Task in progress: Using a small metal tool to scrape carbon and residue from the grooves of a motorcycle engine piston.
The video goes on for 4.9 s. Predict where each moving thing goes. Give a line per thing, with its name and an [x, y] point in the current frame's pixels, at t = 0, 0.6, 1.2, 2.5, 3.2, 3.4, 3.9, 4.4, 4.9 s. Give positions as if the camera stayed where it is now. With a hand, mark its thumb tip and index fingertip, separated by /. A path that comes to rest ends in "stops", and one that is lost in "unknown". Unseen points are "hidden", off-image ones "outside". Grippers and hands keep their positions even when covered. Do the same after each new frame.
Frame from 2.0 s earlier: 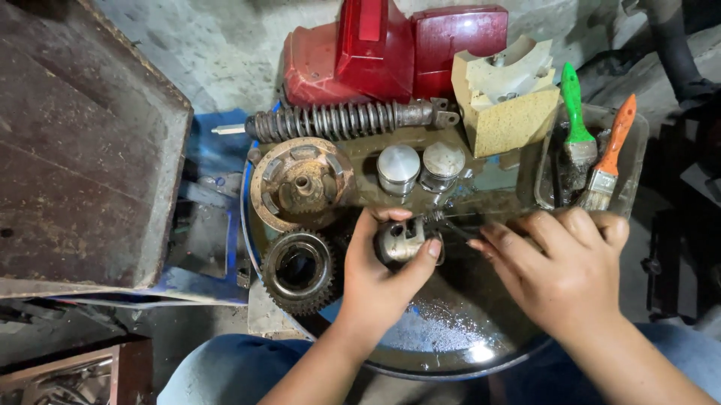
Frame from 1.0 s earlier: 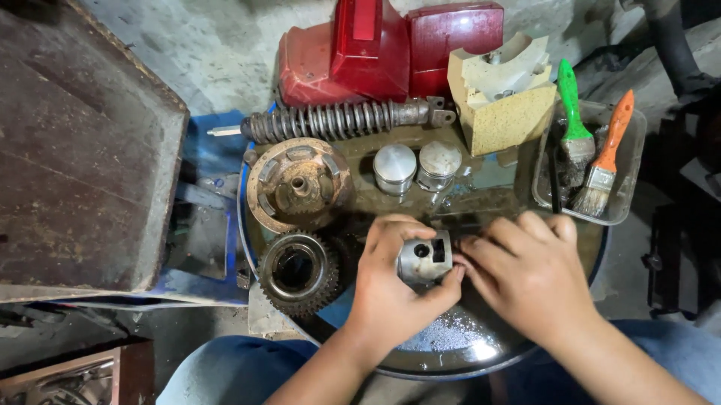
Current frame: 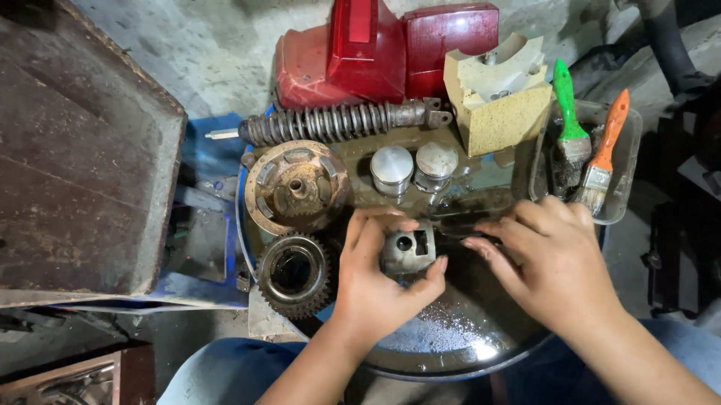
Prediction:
dirty metal piston with side holes: [408, 249] [426, 257] [410, 248] [427, 261] [406, 246] [425, 257] [415, 250] [408, 244] [423, 257]
small black-handled wire brush tool: [455, 232] [458, 247] [454, 236] [457, 249] [452, 231] [456, 247] [454, 239] [453, 233] [457, 246]
left hand: [435, 261]/[410, 233] [452, 270]/[430, 241] [436, 264]/[411, 232] [452, 275]/[432, 244] [433, 259]/[408, 230] [449, 273]/[430, 239] [443, 264]/[419, 234] [437, 259]/[411, 229] [449, 272]/[432, 238]
right hand: [471, 249]/[479, 231] [458, 261]/[464, 250] [465, 254]/[472, 237] [456, 261]/[458, 252] [469, 250]/[474, 233] [456, 259]/[461, 251] [464, 249]/[472, 239] [465, 242]/[476, 234] [458, 257]/[471, 251]

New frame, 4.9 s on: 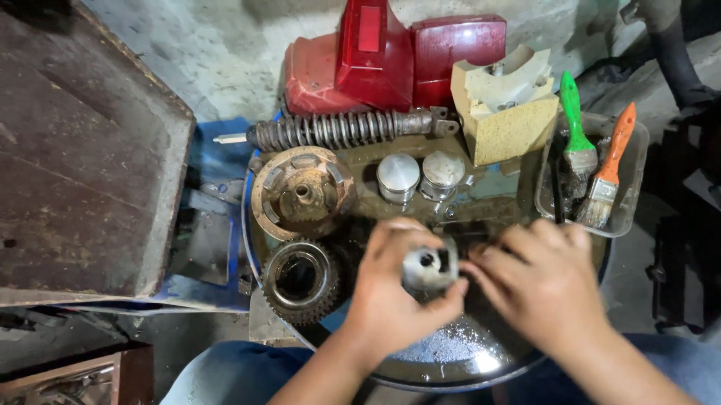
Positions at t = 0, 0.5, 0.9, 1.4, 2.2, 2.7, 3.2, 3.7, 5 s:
dirty metal piston with side holes: [429, 266] [431, 267] [433, 266] [430, 265] [445, 255] [437, 265] [436, 266] [437, 267] [434, 258]
small black-handled wire brush tool: [463, 254] hidden hidden hidden [477, 264] [463, 277] [464, 278] [468, 280] [477, 261]
left hand: [456, 282]/[439, 246] [452, 281]/[436, 249] [454, 279]/[439, 247] [450, 282]/[439, 250] [464, 275]/[457, 240] [459, 287]/[447, 247] [460, 286]/[446, 249] [459, 288]/[448, 258] [452, 276]/[443, 247]
right hand: [464, 265]/[477, 260] [461, 267]/[468, 257] [461, 266]/[464, 256] [466, 269]/[460, 257] [484, 269]/[482, 272] [473, 288]/[468, 285] [479, 290]/[468, 281] [482, 289]/[468, 285] [496, 276]/[491, 262]

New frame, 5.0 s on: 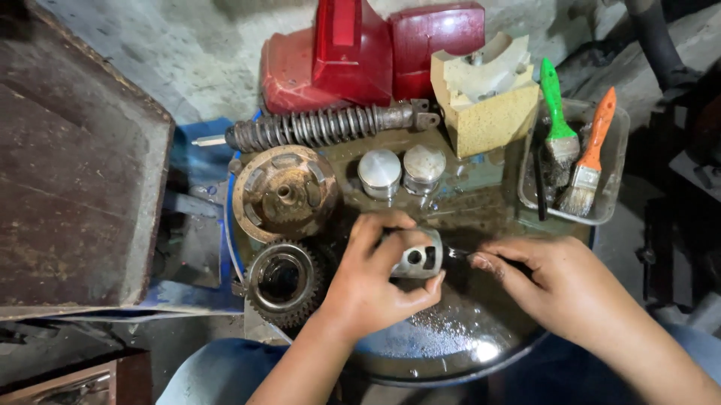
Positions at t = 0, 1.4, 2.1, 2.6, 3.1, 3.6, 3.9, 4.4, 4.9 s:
dirty metal piston with side holes: [416, 254] [414, 275] [403, 259] [399, 250] [412, 259] [401, 251] [412, 258] [409, 256] [407, 254]
small black-handled wire brush tool: [462, 254] [458, 274] [449, 258] [461, 247] [456, 261] [454, 255] [453, 260] [460, 260] [460, 256]
left hand: [435, 271]/[424, 243] [442, 295]/[415, 249] [430, 277]/[405, 238] [428, 268]/[399, 229] [439, 279]/[415, 238] [429, 269]/[400, 230] [440, 278]/[412, 237] [435, 274]/[410, 233] [435, 273]/[409, 232]
right hand: [481, 268]/[476, 254] [463, 287]/[467, 268] [453, 271]/[458, 257] [467, 261]/[474, 244] [456, 274]/[459, 259] [461, 268]/[463, 251] [455, 269]/[458, 257] [461, 272]/[463, 259] [468, 263]/[471, 256]

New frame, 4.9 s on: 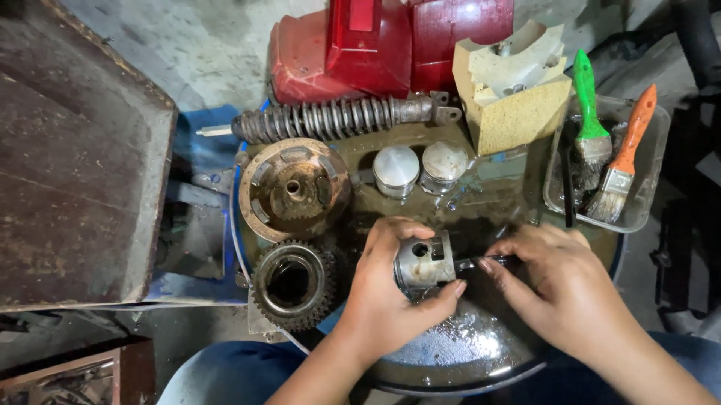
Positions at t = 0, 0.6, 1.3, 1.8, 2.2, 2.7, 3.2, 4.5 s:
dirty metal piston with side holes: [425, 261] [425, 261] [426, 262] [421, 260] [421, 264] [420, 272] [430, 288] [429, 294]
small black-handled wire brush tool: [479, 262] [473, 268] [470, 270] [473, 266] [477, 266] [472, 276] [481, 292] [487, 293]
left hand: [455, 283]/[428, 238] [452, 284]/[427, 238] [451, 283]/[427, 241] [449, 284]/[425, 240] [449, 289]/[426, 243] [448, 299]/[422, 250] [457, 311]/[434, 265] [461, 311]/[433, 269]
right hand: [487, 271]/[490, 263] [479, 284]/[468, 264] [469, 287]/[463, 264] [486, 277]/[472, 259] [503, 276]/[486, 260] [489, 295]/[486, 271] [483, 314]/[488, 285] [496, 312]/[496, 284]

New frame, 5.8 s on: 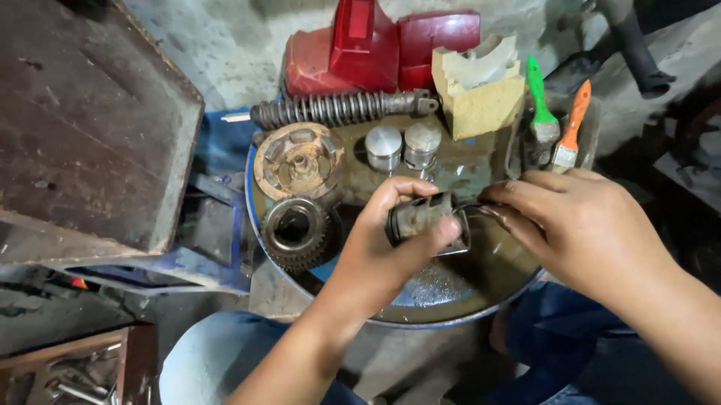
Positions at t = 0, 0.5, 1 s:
dirty metal piston with side holes: [421, 219] [408, 181] [398, 176]
small black-handled wire brush tool: [473, 207] [445, 168] [444, 165]
left hand: [449, 225]/[435, 200] [404, 140]/[410, 163] [393, 144]/[398, 163]
right hand: [494, 215]/[493, 197] [459, 179]/[455, 163] [460, 168]/[449, 153]

